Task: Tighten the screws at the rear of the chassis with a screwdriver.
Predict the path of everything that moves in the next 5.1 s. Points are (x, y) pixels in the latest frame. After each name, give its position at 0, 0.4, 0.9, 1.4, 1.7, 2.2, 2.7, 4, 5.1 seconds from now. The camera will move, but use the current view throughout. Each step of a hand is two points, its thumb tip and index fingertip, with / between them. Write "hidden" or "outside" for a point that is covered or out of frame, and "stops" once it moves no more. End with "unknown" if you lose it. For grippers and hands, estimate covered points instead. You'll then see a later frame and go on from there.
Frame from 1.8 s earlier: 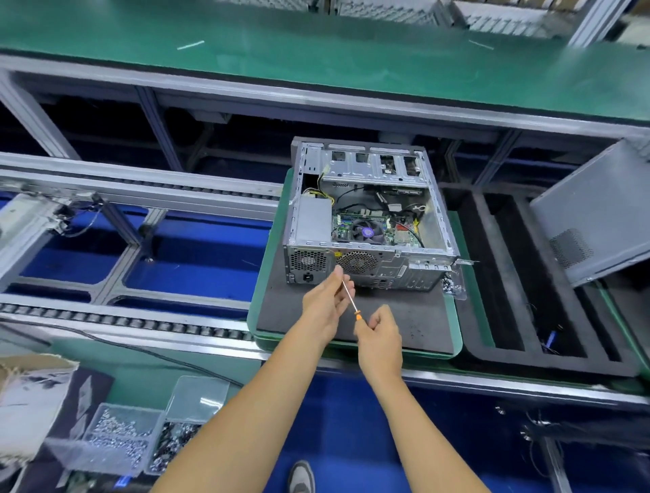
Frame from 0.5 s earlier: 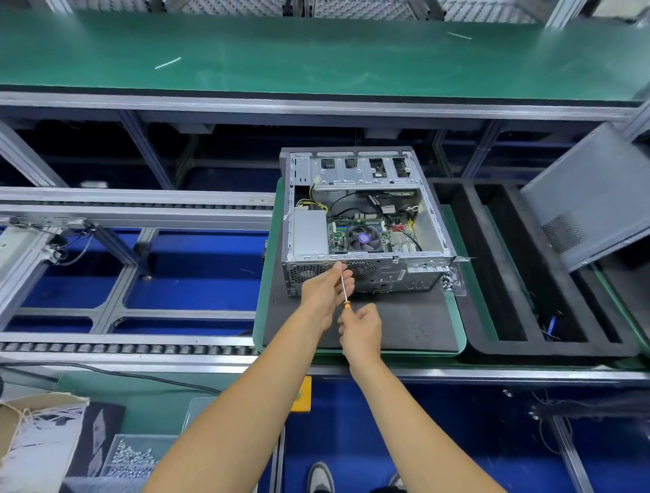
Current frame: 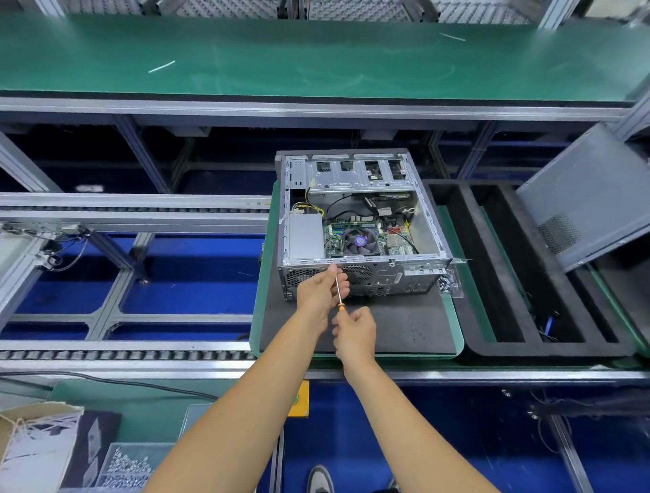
left hand: (335, 267)/(343, 273) (340, 280)/(344, 278) (341, 282)/(341, 278) (342, 294)/(349, 294) (339, 296)/(354, 297) (338, 304)/(350, 298) (345, 306)/(355, 299) (340, 307)/(349, 304) (339, 304)/(351, 300)
right hand: (341, 315)/(346, 321) (337, 320)/(342, 325) (334, 325)/(337, 331) (336, 332)/(344, 341) (333, 328)/(327, 337) (337, 334)/(335, 351) (345, 322)/(348, 353) (334, 327)/(330, 345) (328, 320)/(328, 335)

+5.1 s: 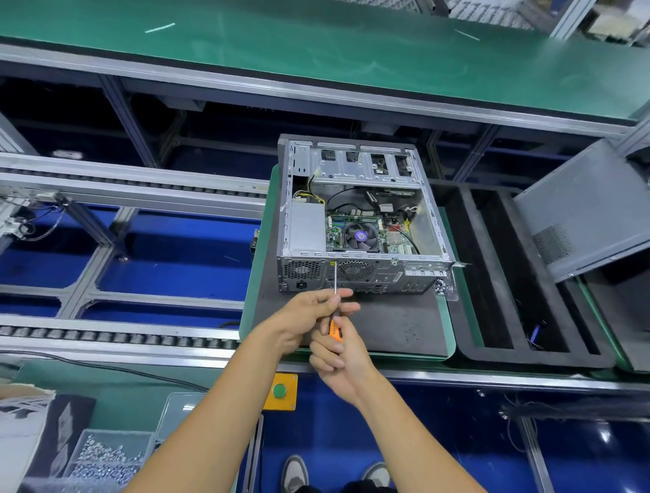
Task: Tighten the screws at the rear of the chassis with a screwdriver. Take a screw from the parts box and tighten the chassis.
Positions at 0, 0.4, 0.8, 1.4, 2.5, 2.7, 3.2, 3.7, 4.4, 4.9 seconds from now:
orange-handled screwdriver: (335, 304) (341, 301) (341, 307) (338, 306) (475, 289) (486, 268) (458, 253) (455, 243) stops
small clear plastic screw box: (446, 284) (446, 284) (446, 284) (446, 284) (446, 284) (446, 284) (445, 278) (445, 272) (448, 269) (447, 264)
left hand: (340, 300)/(351, 297) (357, 303)/(350, 296) (348, 303)/(347, 294) (341, 301)/(340, 292) (444, 308)/(444, 306) (444, 297)/(442, 292) (442, 286)/(439, 274) (435, 280)/(435, 277) (442, 275)/(444, 272) (439, 272)/(440, 269)
right hand: (327, 316)/(327, 332) (337, 322)/(347, 331) (333, 321)/(333, 325) (327, 318)/(330, 321) (469, 298)/(482, 290) (471, 288)/(483, 267) (455, 268)/(452, 259) (452, 256)/(461, 257) stops

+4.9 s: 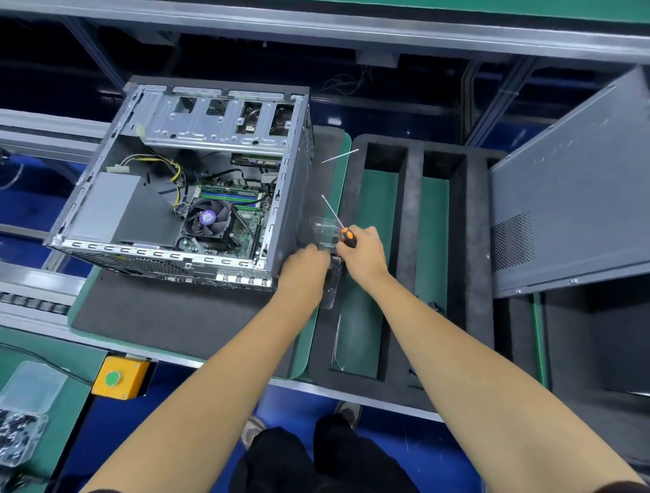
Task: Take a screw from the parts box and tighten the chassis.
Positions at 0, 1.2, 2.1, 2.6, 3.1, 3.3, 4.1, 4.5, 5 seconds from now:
left hand: (309, 271)/(317, 266) (335, 262)/(322, 278) (325, 275)/(331, 263) (322, 274)/(334, 258) (321, 265)/(332, 269) (320, 268)/(324, 279) (313, 275)/(323, 276) (311, 267)/(314, 264) (327, 271)/(321, 269)

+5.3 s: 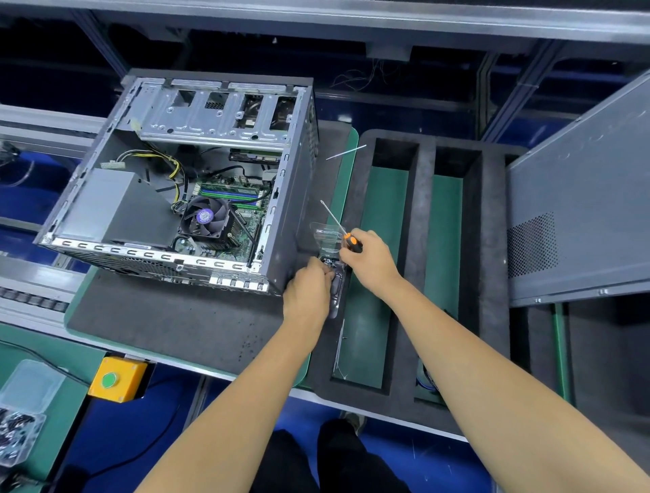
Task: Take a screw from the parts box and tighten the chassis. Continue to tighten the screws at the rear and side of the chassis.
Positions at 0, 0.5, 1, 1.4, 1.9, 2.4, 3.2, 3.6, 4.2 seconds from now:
orange-handled screwdriver: (345, 234) (345, 235) (347, 236) (347, 239) (347, 246) (327, 261) (346, 287) (343, 277) (280, 331)
small clear plastic screw box: (332, 268) (332, 272) (331, 269) (329, 263) (325, 272) (316, 291) (320, 295) (316, 295) (274, 311)
left hand: (328, 270)/(321, 272) (319, 259)/(321, 281) (322, 265)/(319, 274) (324, 267)/(335, 266) (314, 292)/(334, 282) (236, 315)/(235, 321) (207, 315)/(211, 308) (204, 312)/(208, 305) (161, 308)/(160, 307)
right hand: (344, 250)/(350, 254) (345, 251)/(350, 254) (344, 252)/(349, 257) (343, 254)/(348, 256) (343, 267)/(337, 260) (336, 284)/(326, 276) (342, 301)/(329, 288) (339, 287)/(332, 276) (289, 347)/(275, 356)

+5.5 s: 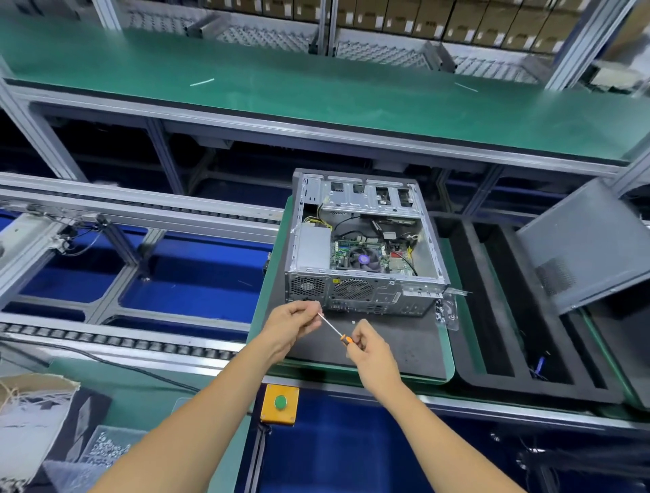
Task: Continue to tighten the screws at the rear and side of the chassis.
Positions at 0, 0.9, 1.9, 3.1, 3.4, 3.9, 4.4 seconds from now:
orange-handled screwdriver: (344, 337) (334, 328) (328, 318) stops
small silver screw: (319, 313) (327, 295) (326, 284) stops
left hand: (316, 307)/(320, 309) (327, 289)/(334, 292) (327, 277)/(334, 288) (332, 289)/(332, 290) stops
right hand: (347, 343)/(356, 346) (334, 340)/(339, 344) (328, 327)/(330, 332) (324, 329)/(320, 335) (321, 328)/(326, 331) (323, 324)/(326, 330) (328, 324)/(321, 331)

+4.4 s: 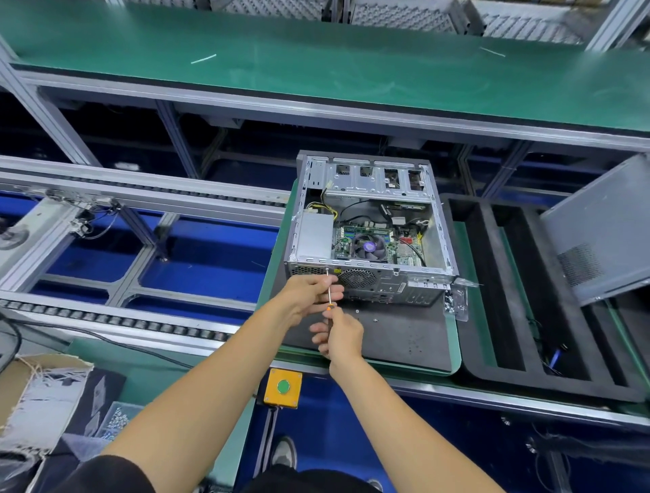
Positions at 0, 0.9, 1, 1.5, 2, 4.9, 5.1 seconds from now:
left hand: (330, 279)/(336, 281) (335, 278)/(333, 281) (337, 276)/(332, 280) (332, 273)/(331, 278) (331, 274)/(333, 277) (311, 287)/(313, 283) (315, 277)/(317, 273)

